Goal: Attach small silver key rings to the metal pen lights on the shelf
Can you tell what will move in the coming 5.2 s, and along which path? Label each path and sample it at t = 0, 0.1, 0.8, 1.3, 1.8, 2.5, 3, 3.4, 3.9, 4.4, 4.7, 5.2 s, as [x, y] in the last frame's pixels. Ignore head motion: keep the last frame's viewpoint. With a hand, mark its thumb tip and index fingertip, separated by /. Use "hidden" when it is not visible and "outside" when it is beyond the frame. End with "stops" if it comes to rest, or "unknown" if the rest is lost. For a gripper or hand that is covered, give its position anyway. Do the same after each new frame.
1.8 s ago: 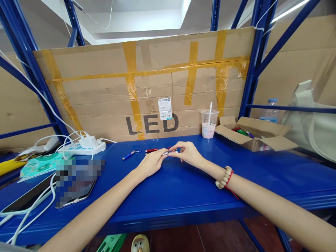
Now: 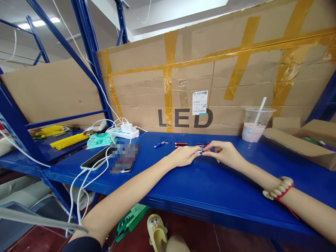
right hand: [203, 153]/[205, 152] [204, 154]/[206, 153] [205, 154]/[206, 154] [205, 154]/[207, 154] [205, 155]/[208, 155] [206, 155]/[208, 155] [205, 153]/[208, 156] [203, 159]/[207, 160] [203, 155]/[204, 157] [203, 155]/[203, 155] [204, 155]/[204, 154] [206, 156]/[206, 155]

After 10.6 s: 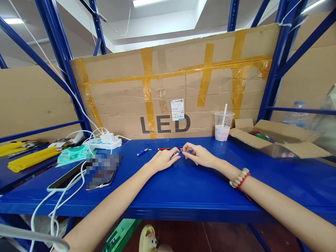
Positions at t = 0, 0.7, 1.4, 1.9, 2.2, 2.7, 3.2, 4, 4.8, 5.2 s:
right hand: [184, 153]/[185, 152] [184, 153]/[184, 153] [183, 156]/[184, 156] [182, 157]/[184, 158] [181, 158]/[183, 159] [181, 154]/[183, 158] [181, 155]/[182, 157] [185, 142]/[185, 148] [191, 136]/[203, 151] [191, 137]/[204, 150]

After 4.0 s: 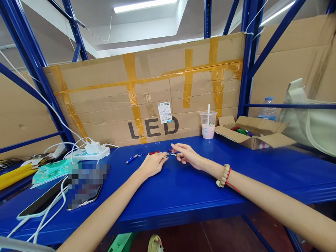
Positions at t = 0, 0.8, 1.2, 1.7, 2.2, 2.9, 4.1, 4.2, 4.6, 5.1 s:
right hand: [172, 145]/[173, 151] [178, 139]/[190, 152] [177, 140]/[191, 151] [176, 142]/[190, 151] [176, 142]/[190, 151] [176, 144]/[191, 151] [175, 152]/[177, 144] stops

